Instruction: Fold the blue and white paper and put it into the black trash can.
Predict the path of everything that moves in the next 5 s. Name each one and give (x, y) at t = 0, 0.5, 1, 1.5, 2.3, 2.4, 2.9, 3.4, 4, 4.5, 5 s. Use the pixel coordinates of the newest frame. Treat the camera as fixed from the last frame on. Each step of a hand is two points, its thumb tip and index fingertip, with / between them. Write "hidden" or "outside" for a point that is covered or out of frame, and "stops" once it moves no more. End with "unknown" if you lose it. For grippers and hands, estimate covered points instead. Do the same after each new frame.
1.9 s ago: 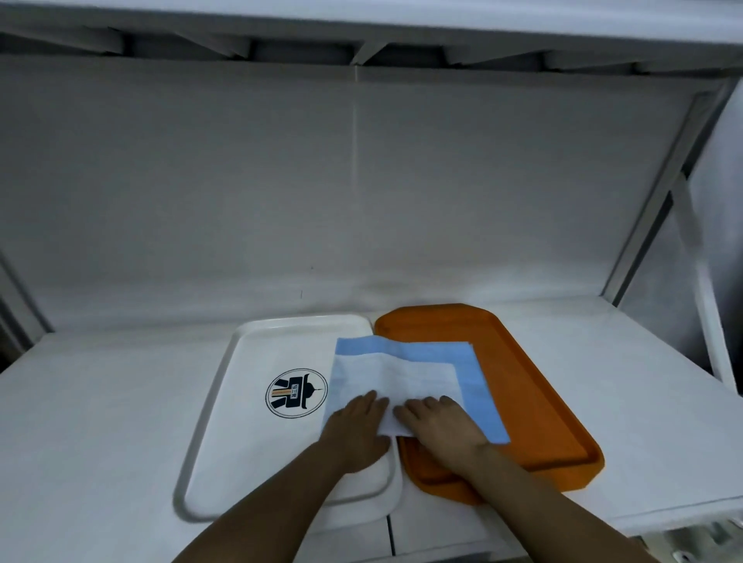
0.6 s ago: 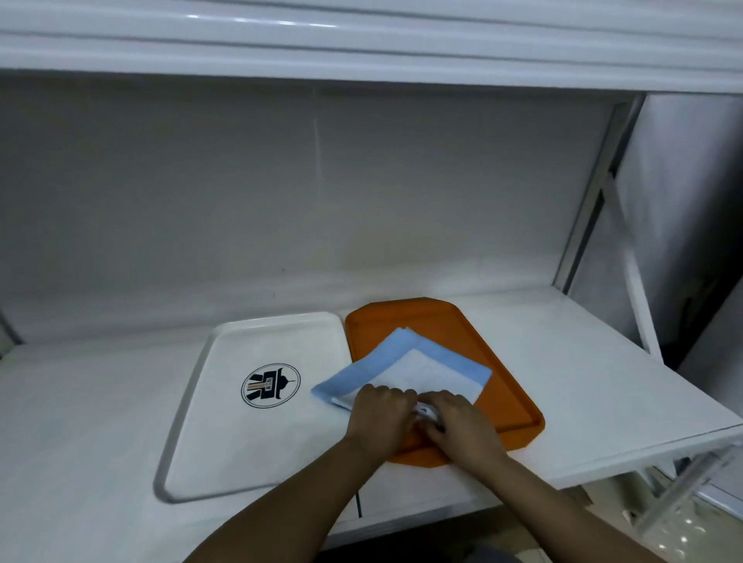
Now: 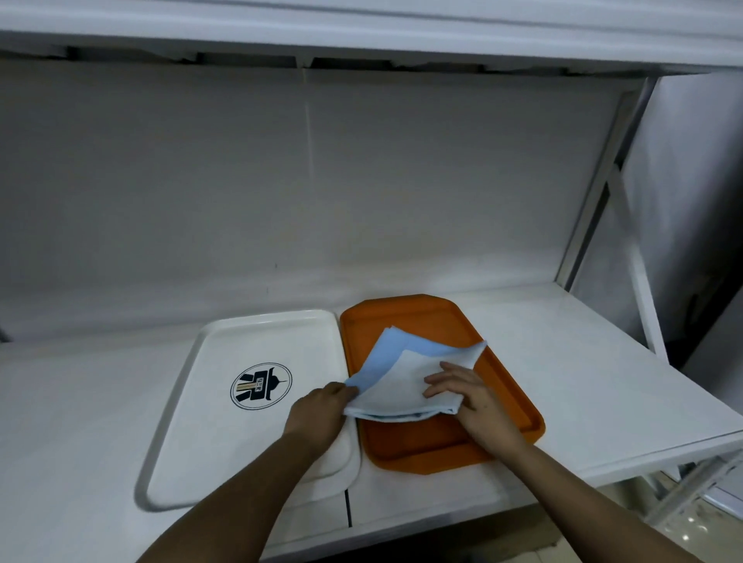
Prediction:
blue and white paper: (409, 377) (436, 400) (436, 395) (437, 408) (440, 416) (440, 408) (435, 389) (433, 396) (421, 382) stops
left hand: (337, 405)/(354, 380) (362, 466)/(384, 449) (388, 455)/(395, 411) (384, 441)/(393, 446) (386, 475)/(408, 452) (391, 450)/(408, 441) (403, 433)/(401, 394) (395, 415)/(368, 429) (391, 391)/(360, 343) (370, 402)/(373, 362) (398, 413)/(381, 401)
right hand: (447, 401)/(423, 393) (493, 430)/(483, 409) (495, 415)/(489, 417) (489, 443)/(482, 407) (514, 465)/(497, 428) (506, 444)/(500, 403) (476, 397)/(476, 375) (491, 389)/(485, 398) (473, 364)/(475, 366) stops

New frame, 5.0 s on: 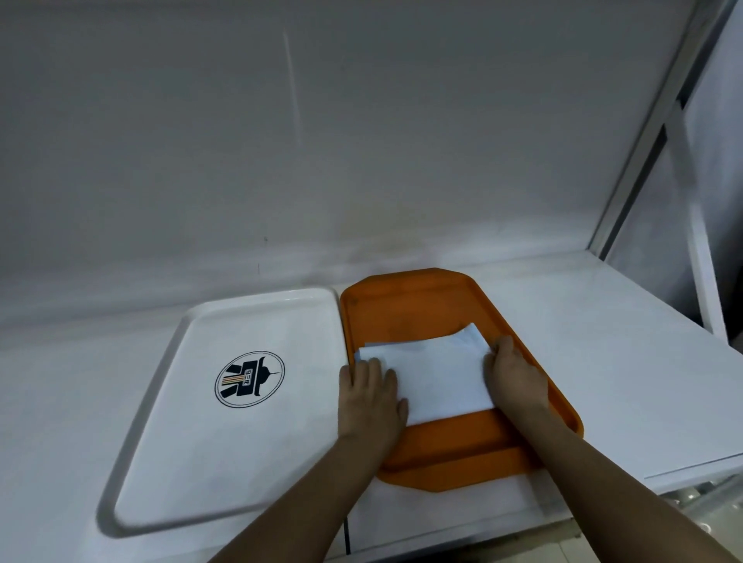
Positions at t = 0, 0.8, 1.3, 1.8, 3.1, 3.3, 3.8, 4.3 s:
blue and white paper: (430, 376) (434, 379) (430, 378) (429, 375) (455, 374) (441, 383) (434, 394) (432, 396)
left hand: (407, 412)/(386, 396) (427, 366)/(394, 333) (447, 388)/(424, 346) (436, 418)/(435, 382) (447, 423)/(432, 361) (430, 421)/(419, 370) (388, 454)/(405, 415) (389, 437)/(404, 402)
right hand: (490, 352)/(497, 347) (448, 355)/(459, 327) (449, 371)/(451, 334) (482, 369)/(490, 350) (458, 402)/(466, 395) (422, 421)/(432, 395) (479, 419)/(496, 363) (479, 424)/(447, 394)

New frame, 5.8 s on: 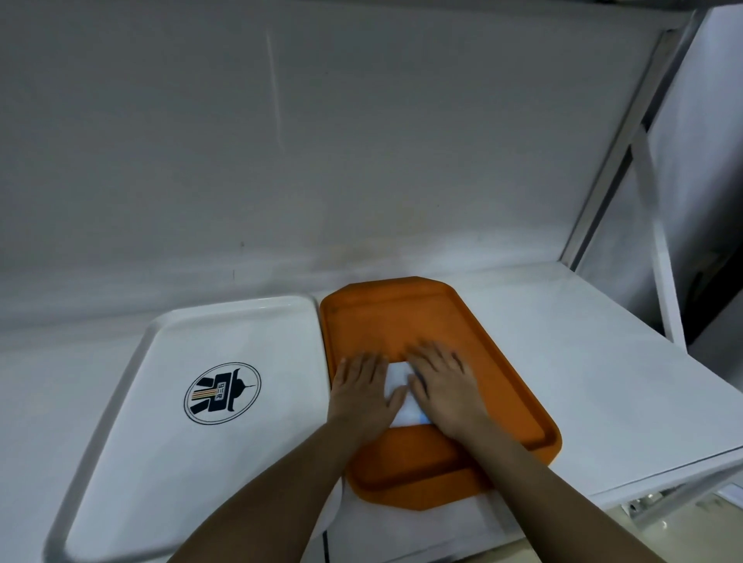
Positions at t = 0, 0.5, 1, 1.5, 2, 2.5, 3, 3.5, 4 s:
blue and white paper: (404, 392) (398, 397) (401, 397) (402, 392) (401, 385) (400, 358) (329, 371) (213, 474) outside
left hand: (404, 386)/(386, 349) (395, 382)/(372, 349) (391, 411)/(378, 366) (369, 426)/(373, 372) (360, 419)/(372, 370) (358, 367)/(371, 339) (277, 360)/(287, 341) (95, 479)/(84, 479) outside
right hand: (409, 373)/(408, 350) (400, 381)/(408, 352) (408, 392)/(415, 370) (420, 468)/(409, 414) (418, 440)/(405, 411) (411, 367)/(397, 349) (347, 385)/(347, 335) (279, 482)/(268, 440) outside

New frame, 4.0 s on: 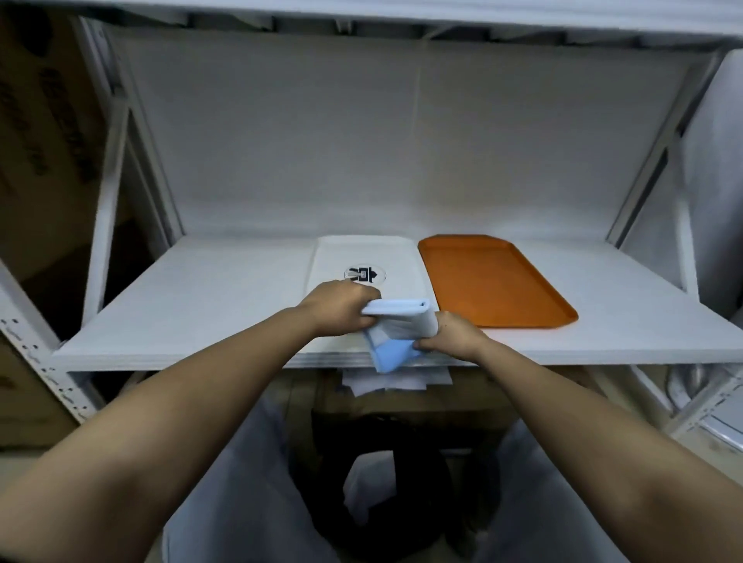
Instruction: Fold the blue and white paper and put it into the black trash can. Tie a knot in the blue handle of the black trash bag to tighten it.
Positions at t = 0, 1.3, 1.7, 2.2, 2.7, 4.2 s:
blue and white paper: (398, 329) (385, 475) (387, 490) (386, 486) (385, 482) (379, 492)
black trash bag with blue drawstring: (389, 493) (389, 493) (389, 493) (389, 493) (389, 493) (407, 475)
left hand: (372, 312)/(368, 309) (371, 466)/(364, 461) (362, 471)/(361, 474) unknown
right hand: (415, 346)/(415, 334) (386, 444)/(392, 441) (388, 466)/(386, 473) unknown

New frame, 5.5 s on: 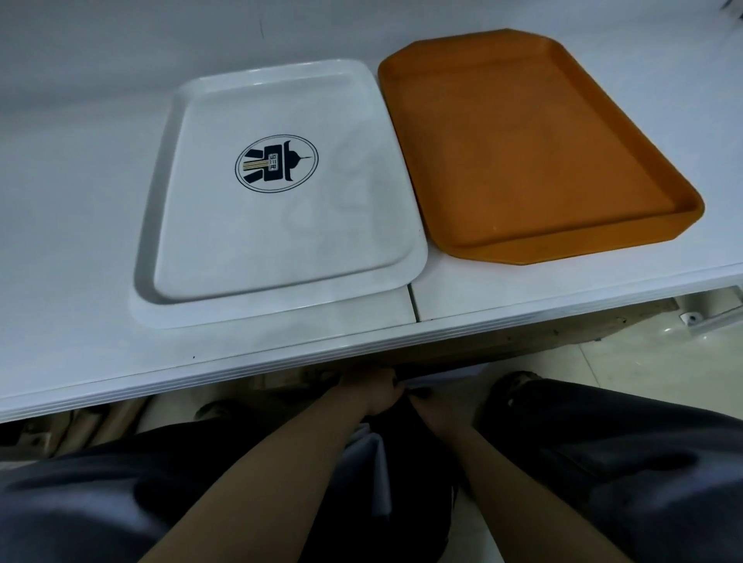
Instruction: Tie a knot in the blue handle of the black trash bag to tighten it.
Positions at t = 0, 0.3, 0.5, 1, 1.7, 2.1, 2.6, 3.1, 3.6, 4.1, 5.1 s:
black trash bag with blue drawstring: (389, 482) (389, 481) (389, 483) (371, 486) (361, 512) (355, 506) (353, 499) (350, 516) (365, 501) (362, 510) (353, 504)
left hand: (402, 378)/(390, 390) (400, 381)/(395, 390) (396, 386)/(400, 391) (346, 386)/(346, 361) (302, 420)/(306, 394) (293, 411)/(303, 388) (282, 424)/(276, 419) (265, 454)/(250, 449) (272, 514)/(272, 511) outside (253, 529)/(241, 550)

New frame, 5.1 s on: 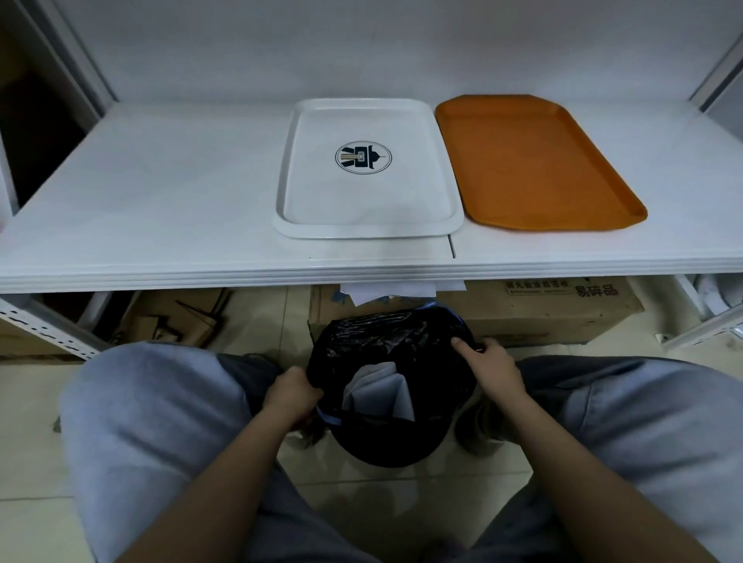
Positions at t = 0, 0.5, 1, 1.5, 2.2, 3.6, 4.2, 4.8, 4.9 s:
black trash bag with blue drawstring: (392, 381) (396, 384) (392, 382) (393, 391) (394, 395) (391, 394) (388, 395) (375, 408) (377, 408)
left hand: (320, 389)/(314, 397) (337, 355)/(311, 353) (352, 314)/(350, 302) (396, 337)/(392, 295) (424, 334)/(418, 346) (427, 338)/(420, 353) (375, 370)/(364, 328) (328, 424)/(325, 436) (325, 423)/(325, 433)
right hand: (452, 337)/(468, 344) (445, 328)/(467, 330) (447, 310)/(449, 310) (443, 306)/(450, 314) (442, 268)/(434, 281) (459, 252)/(453, 266) (465, 261)/(478, 248) (320, 374)/(319, 378) (325, 373)/(322, 380)

